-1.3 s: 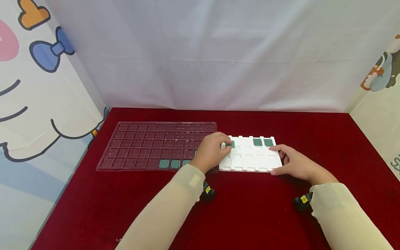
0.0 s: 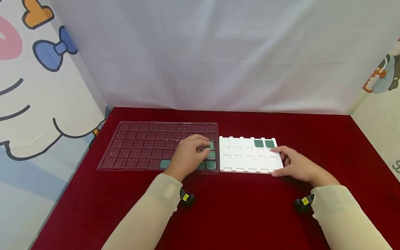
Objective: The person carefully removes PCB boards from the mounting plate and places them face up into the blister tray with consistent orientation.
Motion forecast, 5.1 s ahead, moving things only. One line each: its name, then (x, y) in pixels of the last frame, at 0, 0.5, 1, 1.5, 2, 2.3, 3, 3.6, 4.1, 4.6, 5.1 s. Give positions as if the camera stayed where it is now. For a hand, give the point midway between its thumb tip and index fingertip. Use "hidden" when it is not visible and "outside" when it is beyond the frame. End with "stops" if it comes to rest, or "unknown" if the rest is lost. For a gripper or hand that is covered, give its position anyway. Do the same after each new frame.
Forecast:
small green square PCB: (210, 146) (199, 146) (194, 148) (192, 150) (191, 152) (190, 154) stops
left hand: (208, 146) (197, 146) (192, 148) (191, 149) (190, 151) (189, 152) (189, 153) (190, 152) (196, 149) (207, 147) (214, 146)

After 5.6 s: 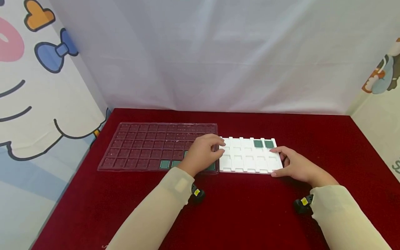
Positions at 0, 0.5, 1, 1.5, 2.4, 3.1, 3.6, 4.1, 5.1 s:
left hand: (220, 146) (227, 147) (237, 146) (245, 146) (253, 145) stops

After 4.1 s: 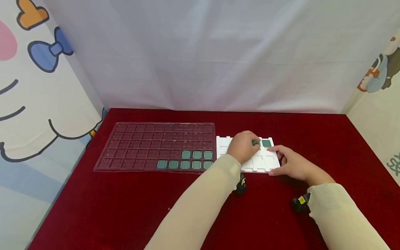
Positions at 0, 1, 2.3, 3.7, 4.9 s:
small green square PCB: (256, 142) (256, 142) (255, 144) (246, 145) (229, 150)
left hand: (253, 142) (252, 142) (251, 144) (242, 145) (227, 150)

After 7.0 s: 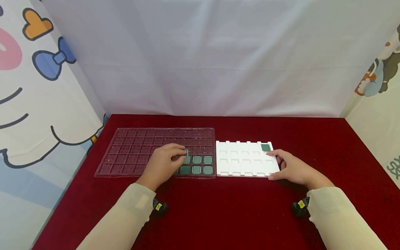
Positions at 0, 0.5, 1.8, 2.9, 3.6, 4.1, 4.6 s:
small green square PCB: (185, 152) (178, 152) (175, 158) stops
left hand: (184, 153) (178, 153) (174, 157) (177, 158) (186, 155) (198, 153) (212, 153)

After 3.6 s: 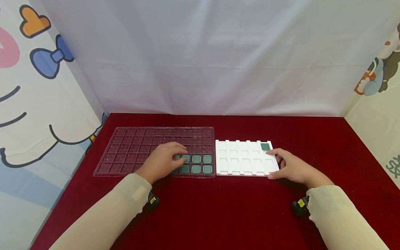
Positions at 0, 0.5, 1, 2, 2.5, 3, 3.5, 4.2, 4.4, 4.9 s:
left hand: (185, 154) (197, 153) (212, 152) (239, 152) (246, 150) (253, 147) (261, 144) stops

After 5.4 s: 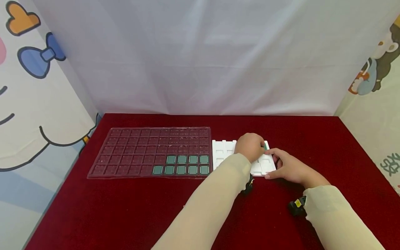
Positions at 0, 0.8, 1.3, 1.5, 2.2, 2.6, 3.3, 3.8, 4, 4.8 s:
small green square PCB: (264, 147) (265, 147) (264, 147) (264, 147) (260, 145) (253, 146) (242, 150) (233, 152) (229, 152) (201, 158)
left hand: (258, 147) (259, 148) (257, 146) (257, 147) (253, 145) (247, 147) (237, 149) (228, 151) (224, 152) (200, 157)

